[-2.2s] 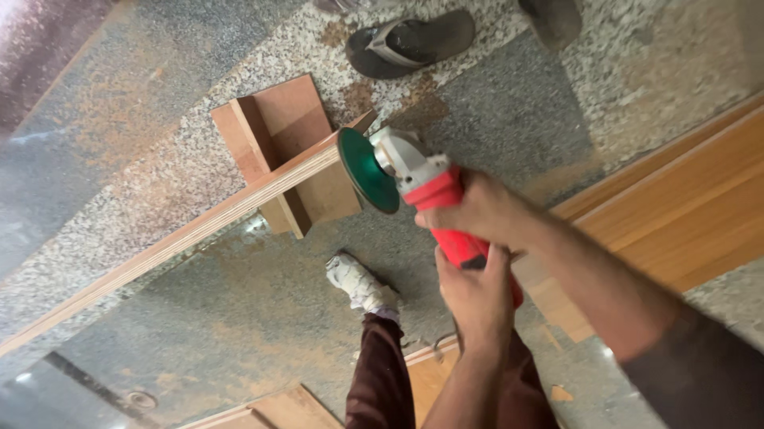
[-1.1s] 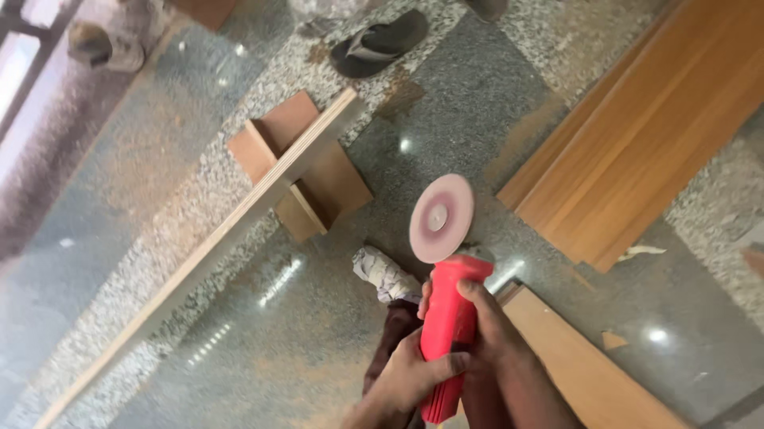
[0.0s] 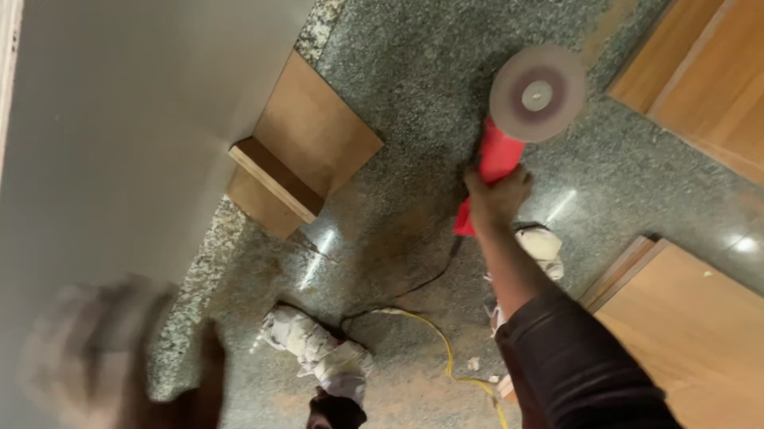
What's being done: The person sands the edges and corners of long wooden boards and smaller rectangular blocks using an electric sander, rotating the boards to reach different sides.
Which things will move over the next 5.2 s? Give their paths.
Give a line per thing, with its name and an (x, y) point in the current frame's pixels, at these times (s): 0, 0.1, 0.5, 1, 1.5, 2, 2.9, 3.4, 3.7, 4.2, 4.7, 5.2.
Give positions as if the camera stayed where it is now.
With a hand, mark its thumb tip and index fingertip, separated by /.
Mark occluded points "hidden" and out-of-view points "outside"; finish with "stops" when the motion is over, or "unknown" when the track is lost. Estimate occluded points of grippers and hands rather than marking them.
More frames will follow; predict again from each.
red electric sander with green disc: (509, 137) (507, 131) (513, 51) stops
long laminated plywood board: (125, 167) (125, 167) (124, 190) hidden hidden outside outside hidden hidden outside outside (131, 379)
left hand: (201, 332)/(166, 296) (162, 274)/(44, 232) outside unknown
right hand: (470, 170)/(510, 162) (474, 166)/(513, 156) (524, 247)/(538, 236) (307, 220)/(339, 152) unknown

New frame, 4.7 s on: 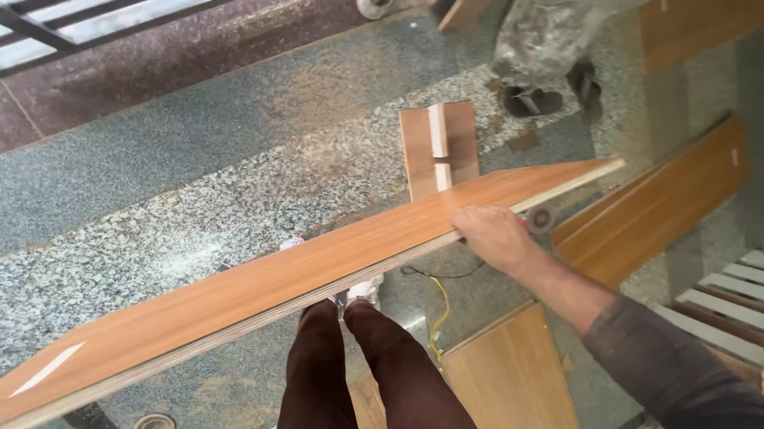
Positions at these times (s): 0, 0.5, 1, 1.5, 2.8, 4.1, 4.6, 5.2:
red electric sander with green disc: (532, 222) (532, 222) (532, 222) (532, 222) (532, 222) (532, 222) (524, 215) (488, 303)
long laminated plywood board: (304, 280) (320, 243) (313, 232) (315, 229) (336, 203) (421, 146) (389, 150) (320, 175)
slotted wooden support stand: (439, 149) (439, 149) (439, 149) (439, 149) (439, 149) (473, 131) (462, 132) (462, 132)
left hand: outside/(16, 365) (28, 346)/(42, 337) (49, 323)/(63, 318) (78, 305)/(87, 298) (212, 229)/(161, 208) (338, 177)/(321, 159) (289, 174)/(275, 171) (394, 228)/(382, 214)
right hand: (467, 229)/(461, 226) (471, 199)/(462, 193) (469, 196)/(459, 185) (457, 201)/(446, 190) (445, 206)/(433, 187) (450, 188)/(458, 185) (489, 224)/(501, 231) (473, 352)/(478, 342)

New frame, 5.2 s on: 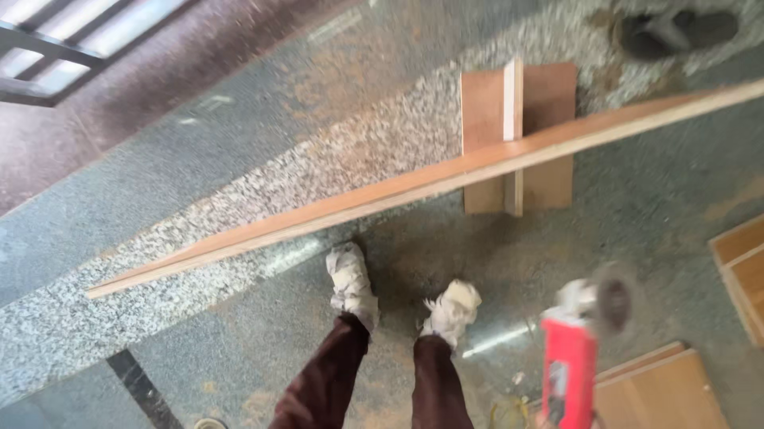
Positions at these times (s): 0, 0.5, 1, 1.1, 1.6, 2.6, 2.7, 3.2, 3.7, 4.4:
red electric sander with green disc: (575, 346) (420, 380) outside outside (77, 406) (122, 352) (136, 345) (218, 332) (93, 398) (135, 301)
left hand: (362, 324)/(361, 299) outside/(324, 422) outside outside/(220, 418) (180, 375)/(181, 362) (210, 331)/(208, 328) (223, 332)/(220, 327) (292, 330)/(281, 313) (184, 368)/(204, 358) (191, 293)/(216, 278)
right hand: (548, 403)/(560, 389) outside/(458, 411) outside outside outside/(237, 408) (249, 335)/(265, 332) (260, 334)/(270, 327) (303, 335)/(299, 327) (203, 395)/(232, 397) (205, 331)/(229, 341)

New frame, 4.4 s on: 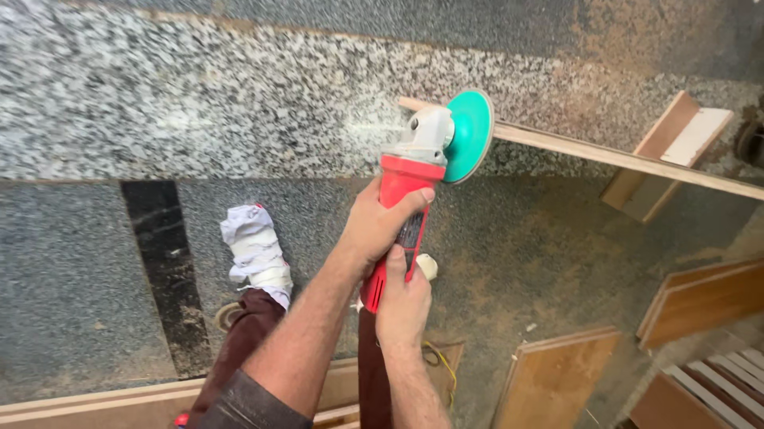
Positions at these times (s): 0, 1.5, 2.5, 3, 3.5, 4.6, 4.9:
red electric sander with green disc: (412, 185) (411, 184) (409, 165) (409, 175) (397, 166) (398, 219) (486, 224)
left hand: (426, 196)/(415, 184) (425, 194)/(418, 182) (422, 171)/(418, 169) (421, 182)/(416, 177) (407, 167)/(407, 165) (443, 262)/(413, 237) (506, 268)/(452, 246)
right hand: (398, 248)/(377, 265) (397, 248)/(379, 259) (400, 223)/(389, 252) (402, 236)/(386, 263) (393, 218)/(383, 250) (430, 280)/(397, 278) (488, 284)/(441, 261)

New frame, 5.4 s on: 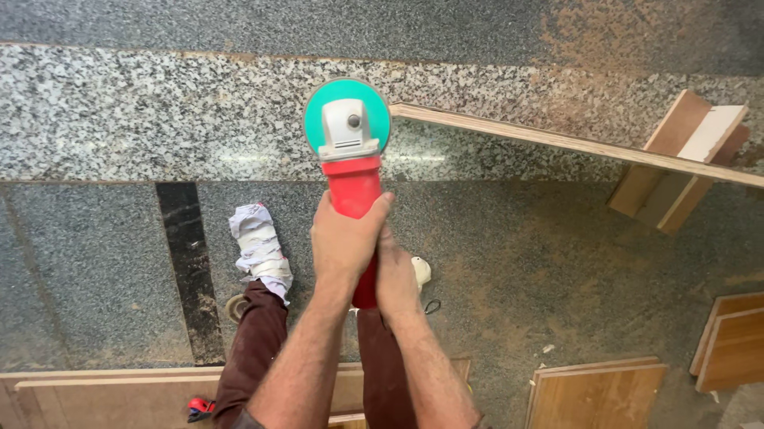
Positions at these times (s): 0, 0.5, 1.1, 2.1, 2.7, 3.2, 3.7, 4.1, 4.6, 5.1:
red electric sander with green disc: (352, 176) (350, 179) (399, 130) (394, 119) (341, 156) (369, 191) (398, 183) (498, 190) (368, 175) (451, 203)
left hand: (389, 200)/(357, 195) (353, 178)/(370, 188) (408, 130)/(407, 135) (400, 119)/(402, 131) (341, 154)/(357, 165) (400, 212)/(373, 205) (437, 204)/(396, 197) (521, 220)/(468, 205) (412, 192)/(371, 187) (487, 224)/(440, 212)
right hand: (388, 228)/(365, 244) (340, 260)/(360, 255) (366, 205)/(378, 206) (361, 186)/(375, 191) (331, 225)/(345, 219) (400, 236)/(370, 253) (432, 229)/(390, 240) (510, 237)/(465, 224) (405, 218)/(363, 244) (475, 246)/(438, 247)

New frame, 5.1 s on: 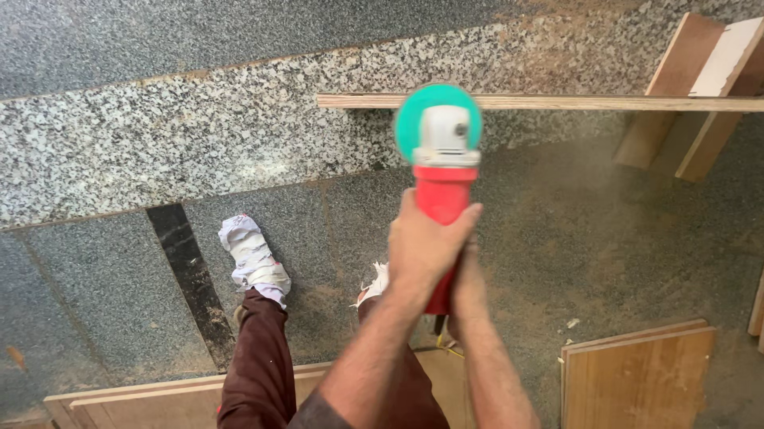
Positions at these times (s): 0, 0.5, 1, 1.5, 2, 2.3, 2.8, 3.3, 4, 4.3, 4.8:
red electric sander with green disc: (442, 185) (416, 148) (391, 177) (531, 171) (378, 206) (465, 220) (495, 193) (626, 200) (535, 201) (511, 204) (633, 182)
left hand: (475, 207)/(428, 197) (446, 174)/(399, 164) (433, 192)/(391, 187) (567, 204)/(506, 188) (426, 221)/(391, 211) (519, 238)/(469, 223) (561, 208)/(513, 199) (691, 225)/(620, 208) (596, 226)/(532, 208) (575, 218)/(524, 210) (711, 198)/(642, 192)
right hand: (473, 230)/(443, 230) (448, 199)/(412, 204) (435, 222)/(407, 226) (557, 226)/(502, 213) (428, 242)/(404, 264) (503, 262)/(472, 266) (534, 231)/(497, 249) (640, 244)/(591, 243) (550, 245)/(514, 254) (555, 240)/(509, 264) (662, 220)/(598, 231)

